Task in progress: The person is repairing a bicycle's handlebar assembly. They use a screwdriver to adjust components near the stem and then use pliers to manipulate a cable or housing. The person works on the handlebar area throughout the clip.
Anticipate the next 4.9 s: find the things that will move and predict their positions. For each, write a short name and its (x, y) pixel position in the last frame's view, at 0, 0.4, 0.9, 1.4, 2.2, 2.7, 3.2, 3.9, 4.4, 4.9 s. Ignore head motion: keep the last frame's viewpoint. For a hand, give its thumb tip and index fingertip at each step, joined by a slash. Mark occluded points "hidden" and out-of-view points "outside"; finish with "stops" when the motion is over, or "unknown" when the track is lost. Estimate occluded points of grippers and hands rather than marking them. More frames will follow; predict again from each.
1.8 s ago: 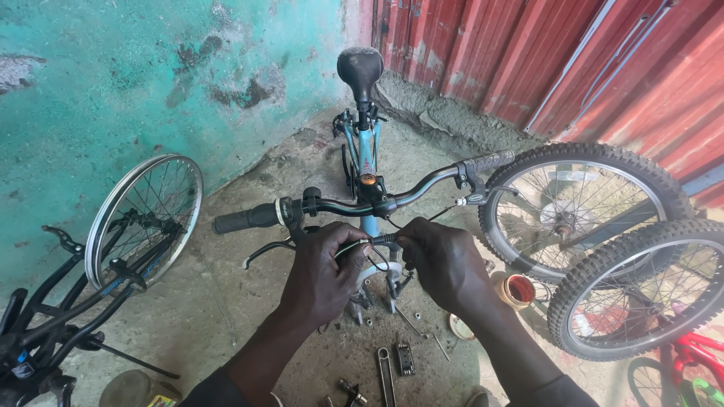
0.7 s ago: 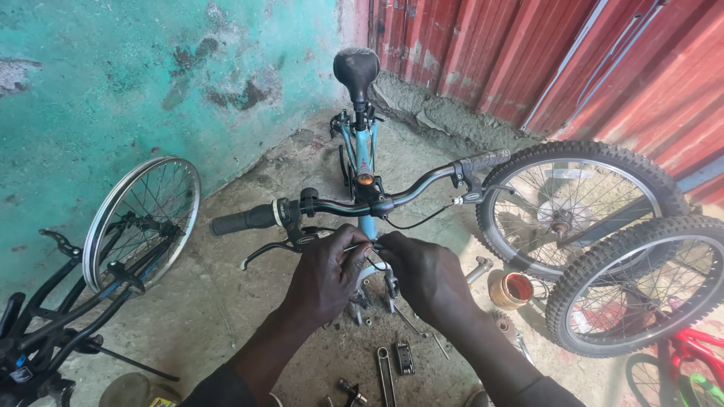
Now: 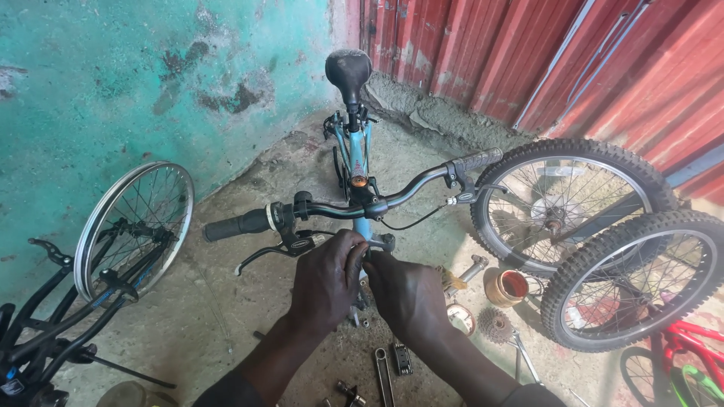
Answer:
black brake cable with metal guide tube: (328, 233) (336, 235) (374, 242) (423, 279) (422, 245) (349, 237) (332, 229) (367, 247) (360, 241) (372, 247)
left hand: (363, 246)/(362, 247) (374, 258)/(377, 263) (484, 305)/(490, 304) (554, 405)/outside (468, 284)/(465, 288) (345, 232)/(351, 234) (362, 249)/(367, 248) (356, 235)/(363, 239) (350, 230)/(359, 238) (364, 245)/(370, 249)
right hand: (367, 261)/(376, 275) (382, 256)/(378, 246) (491, 309)/(505, 269) (568, 398)/(548, 406) (496, 286)/(494, 280) (364, 241)/(358, 240) (378, 254)/(378, 251) (381, 238)/(369, 247) (368, 237)/(358, 255) (380, 238)/(376, 231)

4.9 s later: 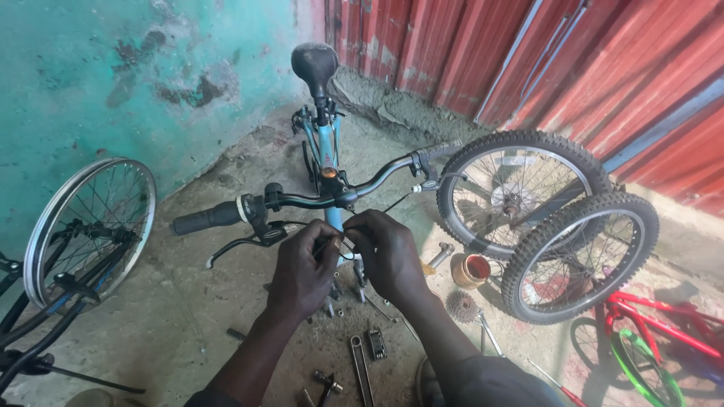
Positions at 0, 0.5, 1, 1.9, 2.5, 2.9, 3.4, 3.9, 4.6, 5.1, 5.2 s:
black brake cable with metal guide tube: (343, 240) (327, 241) (327, 233) (338, 238) (322, 226) (322, 233) (315, 226) (330, 242) (289, 222) (295, 223) (297, 222)
left hand: (334, 238)/(341, 242) (323, 230)/(328, 238) (302, 219)/(308, 226) (325, 224)/(332, 229) (336, 224)/(339, 224) (343, 238)/(336, 213) (330, 224)/(336, 220) (321, 219)/(333, 218) (325, 233)/(339, 227) (338, 231)/(350, 241) (337, 231)/(350, 240)
right hand: (350, 231)/(345, 224) (336, 237)/(340, 232) (492, 203)/(462, 211) (470, 188)/(448, 189) (356, 220)/(355, 220) (356, 217)/(359, 224) (349, 223)/(352, 229) (355, 223)/(350, 227) (354, 213)/(347, 221) (354, 213)/(348, 234) (357, 215)/(348, 233)

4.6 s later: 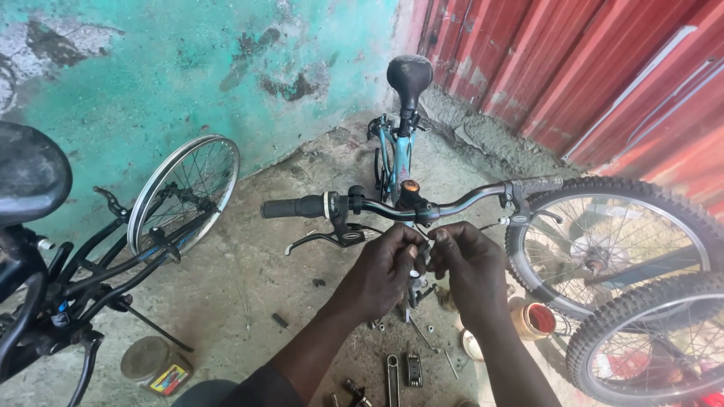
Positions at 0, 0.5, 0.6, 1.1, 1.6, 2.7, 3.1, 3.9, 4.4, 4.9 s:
black brake cable with metal guide tube: (373, 230) (379, 231) (381, 231) (417, 258) (415, 247) (399, 247) (405, 243) (398, 242) (398, 261) (394, 264)
red-handled pliers: hidden hidden hidden hidden hidden (464, 287) (464, 287) (493, 300) (427, 293) (422, 286)
left hand: (409, 249)/(423, 246) (423, 249)/(432, 262) (422, 249)/(433, 261) (412, 240)/(420, 244) (414, 244)/(419, 246) (434, 292)/(444, 294) (445, 310)/(450, 318) (411, 290)/(418, 298) (383, 258)/(396, 259) (387, 233)/(388, 238)
right hand: (442, 234)/(431, 240) (441, 234)/(429, 255) (441, 237)/(429, 253) (440, 242)/(434, 236) (426, 248)/(423, 246) (481, 290)/(475, 294) (466, 306)/(470, 312) (500, 289)/(487, 300) (414, 314)/(415, 321) (413, 294)/(400, 292)

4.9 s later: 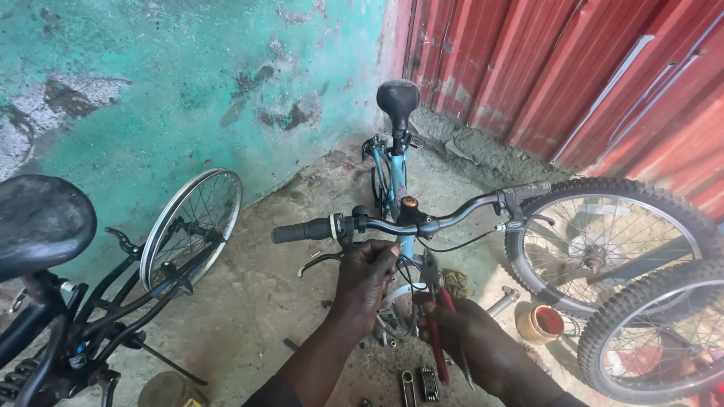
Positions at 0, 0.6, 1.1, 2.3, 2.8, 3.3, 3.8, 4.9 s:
black brake cable with metal guide tube: (407, 277) (403, 282) (405, 269) (408, 274) (403, 280) (400, 263) stops
red-handled pliers: (436, 296) (427, 289) (425, 285) (438, 291) (427, 291) (424, 288) stops
right hand: (428, 304)/(416, 304) (433, 307)/(428, 308) (427, 301)/(424, 317) (433, 292)/(425, 309) (426, 302)/(413, 303) (420, 300)/(417, 320) stops

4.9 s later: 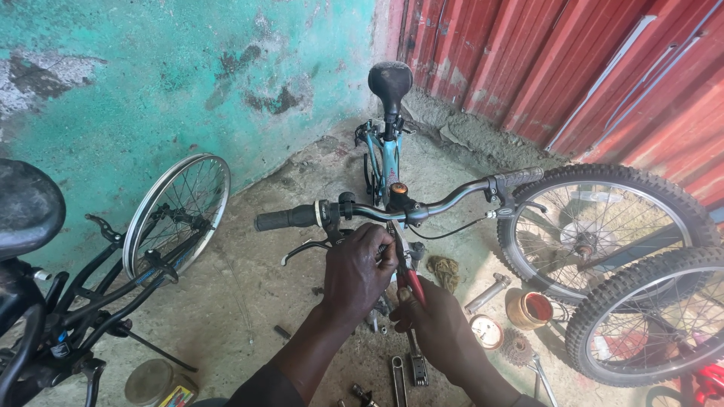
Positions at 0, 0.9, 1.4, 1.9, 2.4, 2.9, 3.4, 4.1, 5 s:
black brake cable with metal guide tube: (385, 254) (380, 253) (362, 311) (361, 301) (382, 267) (368, 239) (264, 252) (263, 259) (265, 261)
red-handled pliers: (407, 276) (405, 272) (406, 284) (405, 286) (413, 277) (437, 270) (381, 308) (384, 312) (368, 382)
left hand: (386, 246)/(387, 250) (384, 244)/(384, 244) (356, 230)/(369, 230) (359, 235)/(375, 233) (396, 253)/(386, 260) (396, 261)/(401, 253) (338, 207)/(357, 220) (341, 206)/(362, 222) (275, 199)/(287, 212)
right hand: (409, 300)/(399, 311) (397, 284)/(401, 314) (413, 307)/(405, 327) (410, 306)/(410, 322) (416, 295)/(410, 292) (433, 286)/(428, 290) (379, 330)/(361, 326) (379, 329)/(364, 334) outside/(348, 402)

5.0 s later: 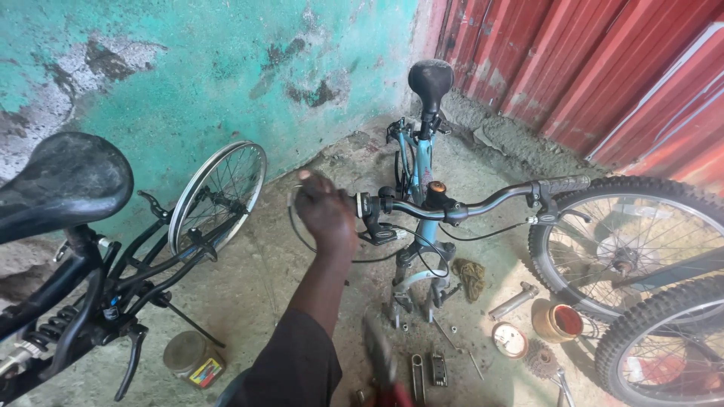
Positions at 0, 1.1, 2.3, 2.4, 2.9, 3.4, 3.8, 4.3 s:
black brake cable with metal guide tube: (308, 244) (434, 245) (425, 255) (426, 253) stops
red-handled pliers: (387, 373) (399, 393) (409, 389) stops
left hand: (319, 186)/(332, 199) (407, 261)/(423, 279) (433, 284)/(410, 322) (432, 287)/(403, 298) (435, 280)/(444, 287) (444, 284)/(449, 294) (440, 285)/(445, 301) (425, 276)/(430, 285)
right hand: (389, 404)/(366, 390) (399, 402)/(402, 405) (444, 279)/(442, 273) (448, 276)/(445, 276) (512, 265)/(499, 254) (456, 277)/(449, 276) (451, 285)/(448, 287) (449, 290)/(443, 280)

